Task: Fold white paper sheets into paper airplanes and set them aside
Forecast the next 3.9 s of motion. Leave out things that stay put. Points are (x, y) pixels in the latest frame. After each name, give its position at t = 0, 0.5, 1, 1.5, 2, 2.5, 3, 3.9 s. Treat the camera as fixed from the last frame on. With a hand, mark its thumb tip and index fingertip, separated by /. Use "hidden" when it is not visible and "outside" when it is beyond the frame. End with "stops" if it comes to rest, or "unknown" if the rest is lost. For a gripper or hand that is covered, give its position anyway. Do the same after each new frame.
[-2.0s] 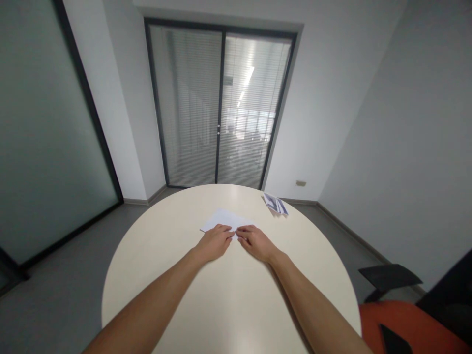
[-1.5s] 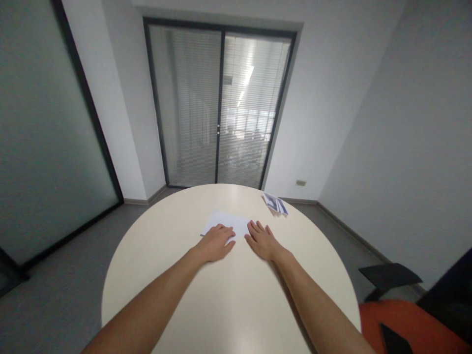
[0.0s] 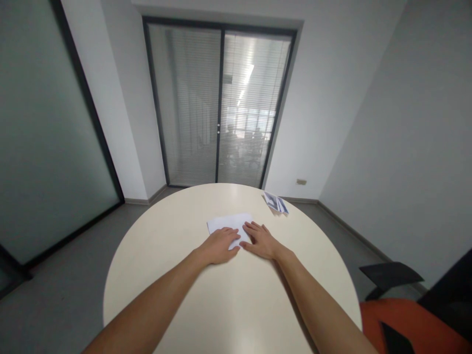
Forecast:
left hand: (239, 247)/(242, 238) (239, 255)/(245, 244) (241, 252)/(242, 236) (241, 264)/(243, 236) (237, 256)/(241, 244) (237, 242)/(238, 242) (236, 260)/(240, 237) (233, 232)/(234, 232)
right hand: (241, 245)/(241, 226) (250, 234)/(249, 225) (246, 237)/(242, 227) (246, 236)/(239, 231) (250, 233)/(245, 231) (249, 236)/(244, 238) (248, 238)/(243, 236) (243, 242)/(244, 243)

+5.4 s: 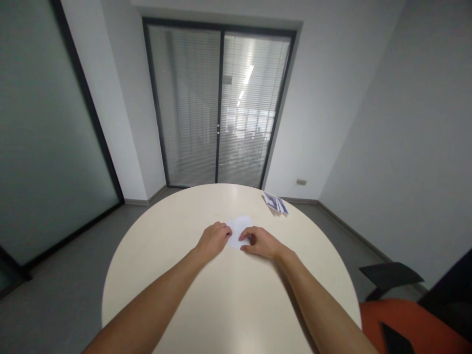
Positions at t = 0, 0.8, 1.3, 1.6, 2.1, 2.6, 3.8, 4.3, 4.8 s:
left hand: (228, 235)/(232, 236) (233, 241)/(234, 233) (236, 243)/(236, 233) (232, 237)/(232, 232) (238, 245)/(234, 232) (231, 237)/(232, 232) (239, 243)/(238, 232) (235, 238)/(235, 237) (230, 230)/(229, 235)
right hand: (245, 249)/(240, 241) (243, 245)/(237, 243) (240, 244)/(235, 237) (240, 244)/(236, 239) (242, 241)/(236, 236) (243, 240)/(238, 235) (241, 244)/(236, 232) (243, 242)/(239, 234) (246, 238)/(241, 235)

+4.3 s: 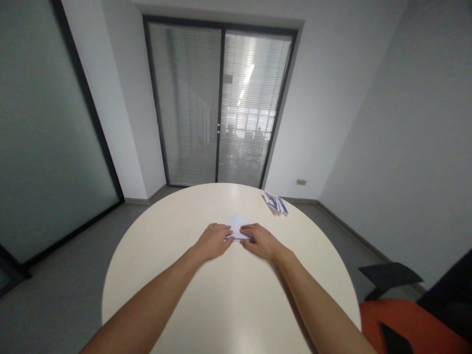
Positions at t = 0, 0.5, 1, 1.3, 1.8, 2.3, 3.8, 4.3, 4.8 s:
left hand: (234, 238)/(234, 236) (229, 229)/(228, 234) (222, 226)/(223, 226) (218, 226)/(220, 226) (236, 243)/(241, 237) (237, 244)/(240, 236) (237, 242)/(238, 232) (235, 241)/(234, 230) (233, 241)/(235, 230)
right hand: (242, 241)/(238, 233) (245, 237)/(240, 235) (253, 230)/(248, 226) (253, 231)/(247, 227) (252, 232)/(245, 225) (259, 233)/(250, 222) (240, 239)/(237, 227) (241, 242)/(241, 225) (240, 244)/(239, 227)

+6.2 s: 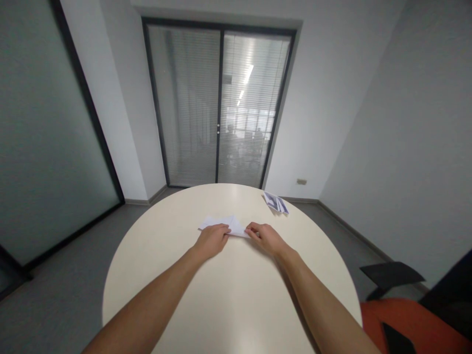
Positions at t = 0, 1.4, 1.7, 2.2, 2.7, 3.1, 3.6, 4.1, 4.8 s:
white paper sheet: (228, 226) (237, 222) (240, 221) (238, 219) (240, 225) (238, 233) stops
left hand: (228, 235)/(232, 232) (236, 227)/(238, 229) (236, 228)/(241, 228) (220, 215)/(223, 215) (219, 218)/(219, 221) (218, 228)/(218, 232) (217, 228)/(217, 231) (219, 229)/(220, 232) (231, 237)/(228, 237)
right hand: (247, 231)/(246, 235) (244, 229)/(241, 226) (246, 228)/(243, 227) (252, 229)/(249, 227) (256, 221)/(258, 213) (259, 230)/(257, 218) (260, 231)/(257, 218) (260, 231)/(256, 230) (260, 230)/(257, 232)

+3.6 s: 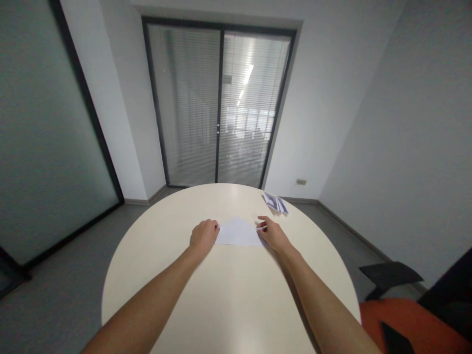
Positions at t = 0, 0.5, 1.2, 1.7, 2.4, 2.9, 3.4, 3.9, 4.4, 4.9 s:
left hand: (217, 228)/(217, 231) (220, 229)/(221, 232) (232, 237)/(228, 237) (231, 236)/(227, 229) (229, 237)/(228, 229) (227, 236)/(229, 233) (229, 234)/(230, 231) (226, 227)/(224, 231) (220, 226)/(224, 225) (216, 229)/(222, 223)
right hand: (260, 231)/(257, 218) (260, 231)/(257, 230) (260, 230)/(258, 232) (250, 232)/(252, 234) (247, 238)/(246, 229) (247, 238)/(246, 230) (250, 238)/(247, 227) (255, 232)/(249, 228) (256, 230)/(254, 227) (258, 230)/(254, 225)

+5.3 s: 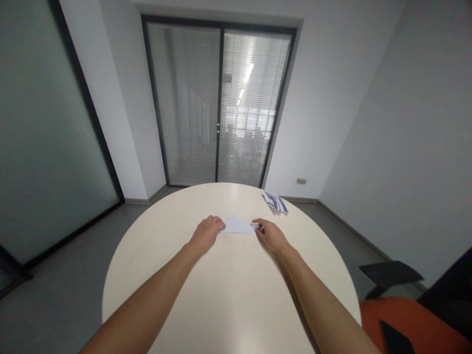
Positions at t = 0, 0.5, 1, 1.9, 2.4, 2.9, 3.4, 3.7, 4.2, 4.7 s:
left hand: (216, 229)/(226, 229) (232, 238)/(230, 232) (234, 239)/(231, 231) (230, 234)/(231, 232) (229, 233)/(230, 234) (230, 231)/(229, 234) (232, 233)/(232, 232) (233, 231)/(233, 232) (232, 227)/(235, 225) (230, 227)/(230, 227)
right hand: (258, 230)/(253, 223) (235, 241)/(230, 230) (245, 236)/(245, 226) (241, 239)/(237, 229) (241, 240)/(237, 228) (246, 235)/(240, 228) (246, 231)/(239, 230) (246, 230)/(239, 229) (250, 232)/(239, 224) (249, 233)/(237, 218)

